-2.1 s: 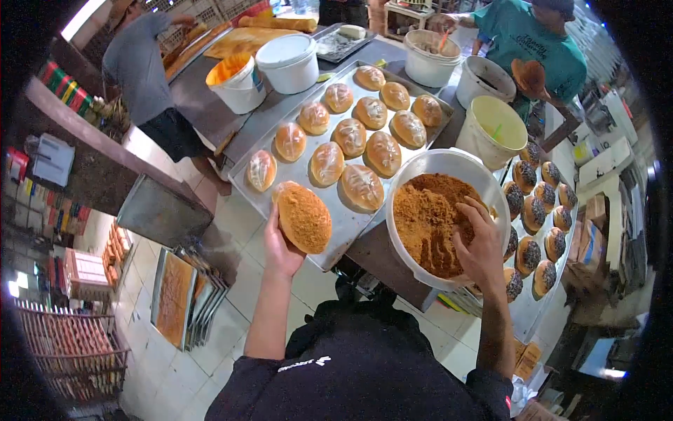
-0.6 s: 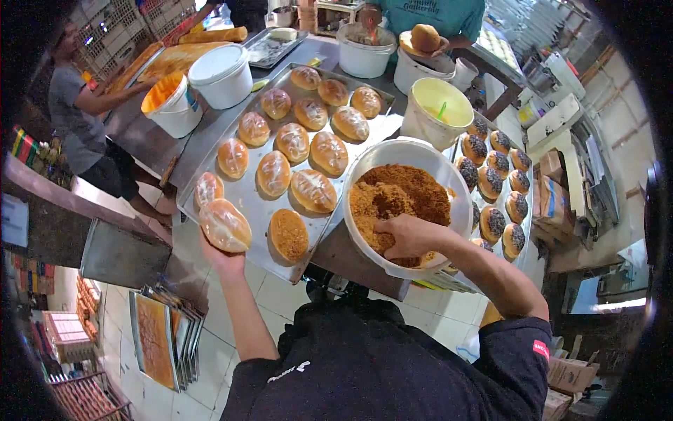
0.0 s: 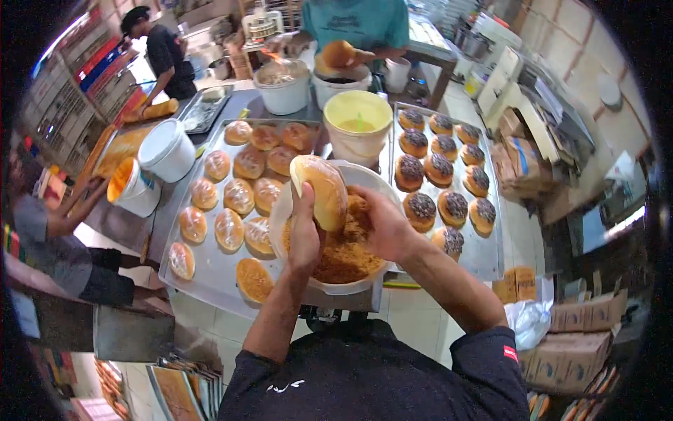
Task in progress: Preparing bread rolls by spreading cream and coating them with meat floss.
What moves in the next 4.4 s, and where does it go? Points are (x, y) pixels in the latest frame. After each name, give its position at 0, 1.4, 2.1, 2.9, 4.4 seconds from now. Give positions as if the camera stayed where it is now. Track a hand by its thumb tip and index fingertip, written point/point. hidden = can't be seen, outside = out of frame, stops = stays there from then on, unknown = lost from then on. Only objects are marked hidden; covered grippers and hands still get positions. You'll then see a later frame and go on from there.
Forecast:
oval bread roll: (320, 193) (329, 211) (308, 216) (278, 213) (217, 275)
left hand: (301, 186)/(317, 172) (328, 205)/(316, 179) (276, 192)/(306, 185) (234, 205)/(258, 186) (167, 257)/(174, 256)
right hand: (359, 185)/(337, 193) (349, 170)/(330, 180) (345, 263)/(336, 246) (352, 241)/(349, 227) (335, 266)/(331, 234)

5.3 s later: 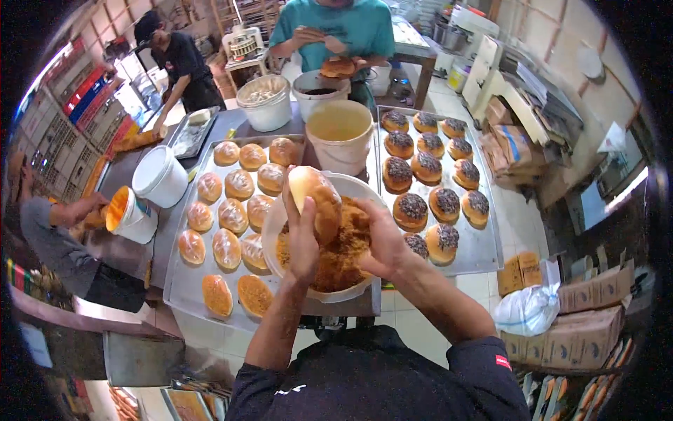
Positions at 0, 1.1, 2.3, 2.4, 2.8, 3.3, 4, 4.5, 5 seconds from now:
oval bread roll: (316, 204) (281, 222) (279, 217) (284, 214) (302, 216) (228, 244) (183, 289) stops
oval bread roll: (191, 246) (191, 246) (191, 246) (191, 246) (191, 246) (191, 246) (191, 246) (194, 248) (166, 248)
left hand: (301, 198)/(298, 180) (256, 209)/(283, 196) (243, 209)/(265, 191) (255, 207)/(268, 190) (284, 204)/(277, 183) (215, 227)/(241, 207) (173, 275)/(179, 282) (182, 240)/(189, 245) (152, 252)/(163, 238)
right hand: (353, 199)/(327, 203) (319, 212)/(311, 221) (321, 240)/(318, 243) (324, 216)/(311, 226) (340, 188)/(319, 200) (334, 247)/(334, 236) (347, 242)/(349, 232) (337, 284)/(321, 259) (336, 274)/(331, 264)

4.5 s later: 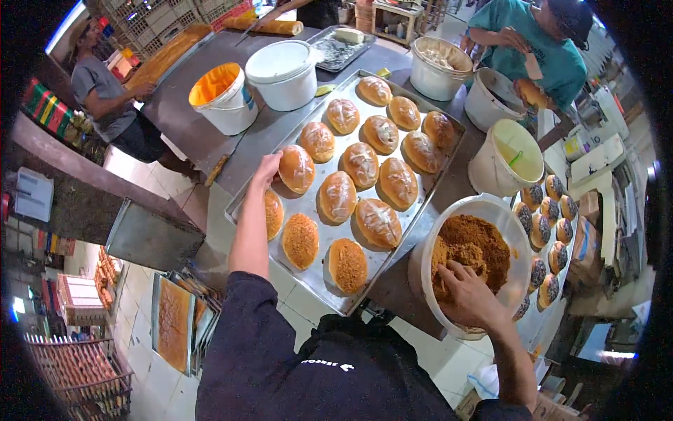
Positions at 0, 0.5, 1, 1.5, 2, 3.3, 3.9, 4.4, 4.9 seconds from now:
oval bread roll: (296, 168) (284, 167) (512, 241) (514, 265) (508, 269) (555, 305) (544, 291) (364, 190) (311, 176)
left hand: (282, 152)/(286, 160) (253, 157)/(275, 147) (479, 210)/(488, 200) (436, 193)/(461, 193) (424, 191)/(457, 190) (452, 196)/(475, 196) (450, 196)/(476, 202) (296, 138)/(319, 132) (290, 150)/(290, 161)
right hand: (443, 302)/(444, 269) (450, 293)/(448, 279) (523, 245)/(500, 236) (459, 250)/(461, 230) (443, 275)/(442, 250) (459, 272)/(453, 257) (487, 267)/(493, 256) (497, 272)/(499, 267) (502, 274)/(506, 268)

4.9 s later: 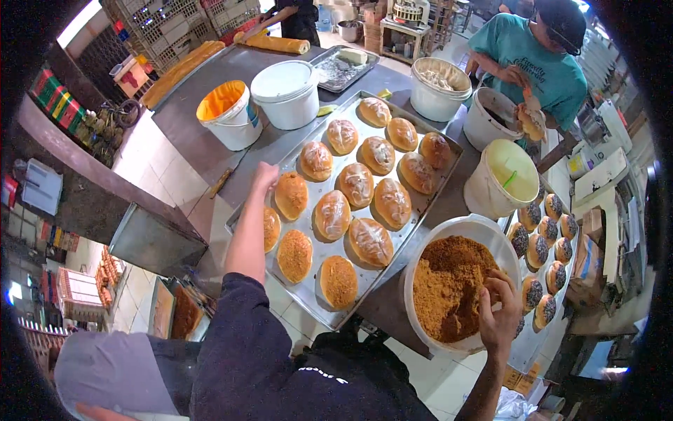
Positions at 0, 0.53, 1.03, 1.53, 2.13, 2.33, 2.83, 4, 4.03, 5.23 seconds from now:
oval bread roll: (316, 160) (324, 156) (298, 176) (450, 249) (494, 269) (474, 271) (467, 272) (465, 264) (464, 263) (309, 164)
left hand: (276, 167)/(276, 177) (299, 139)/(302, 149) (256, 164)/(272, 150) (361, 193)/(400, 177) (460, 236)/(450, 205) (401, 211)/(429, 202) (413, 219)/(439, 214) (426, 221)/(449, 217) (431, 226)/(449, 219) (300, 143)/(311, 148)
right hand: (487, 291)/(491, 284) (485, 295)/(490, 285) (408, 299)/(419, 256) (434, 298)/(433, 286) (503, 232)/(464, 229) (421, 304)/(426, 276) (451, 267)/(442, 261) (455, 277)/(445, 266) (464, 272)/(451, 263) (478, 298)/(484, 293)

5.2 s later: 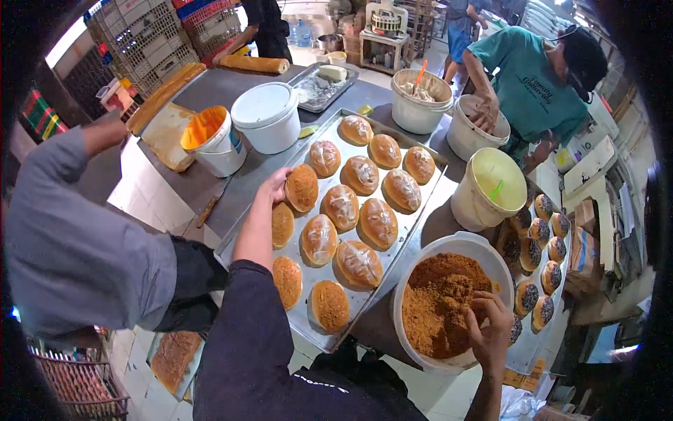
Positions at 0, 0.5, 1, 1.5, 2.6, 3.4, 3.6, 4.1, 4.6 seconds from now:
oval bread roll: (319, 240) (319, 240) (318, 235) (284, 287) (441, 283) (477, 300) (506, 317) (456, 300) (496, 301)
left hand: (292, 166)/(302, 171) (304, 221)/(298, 227) (302, 216)/(308, 222) (248, 271)/(267, 251) (388, 237)/(414, 222) (444, 263)/(447, 244) (481, 285)/(473, 246) (410, 248)/(431, 242) (472, 274)/(458, 227)
right hand: (472, 311)/(478, 306) (477, 310)/(482, 303) (464, 311)/(470, 301) (408, 336)/(410, 299) (431, 310)/(430, 289) (488, 254)/(466, 256) (508, 248)/(476, 253) (425, 330)/(428, 310) (483, 261)/(462, 255)

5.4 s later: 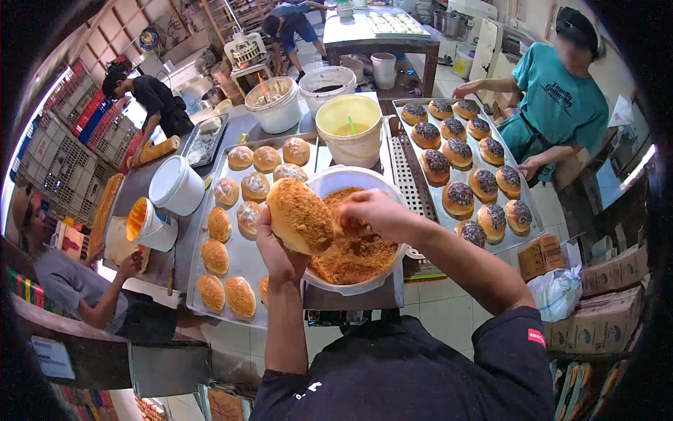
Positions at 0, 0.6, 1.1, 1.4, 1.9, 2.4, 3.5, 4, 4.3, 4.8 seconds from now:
oval bread roll: (300, 216) (262, 234) (243, 261) stops
oval bread roll: (275, 254) (275, 254) (275, 254) (275, 254) (279, 251) (279, 246) (214, 285) (296, 214) (299, 208) (283, 230)
left hand: (265, 210)/(291, 189) (235, 228)/(253, 209) (227, 254)/(236, 249) (251, 260)/(256, 265) (269, 254)/(270, 256) (268, 248)/(273, 246) (204, 296)/(215, 264) (283, 212)/(285, 196) (293, 204)/(282, 189) (251, 224)/(278, 203)
right hand: (340, 216)/(336, 214) (360, 237)/(356, 228) (353, 234)/(351, 220) (364, 230)/(364, 218) (356, 233)/(353, 223) (348, 239)/(345, 227) (347, 282)/(343, 270) (332, 201)/(317, 215) (326, 176)/(300, 196) (358, 277)/(344, 267)

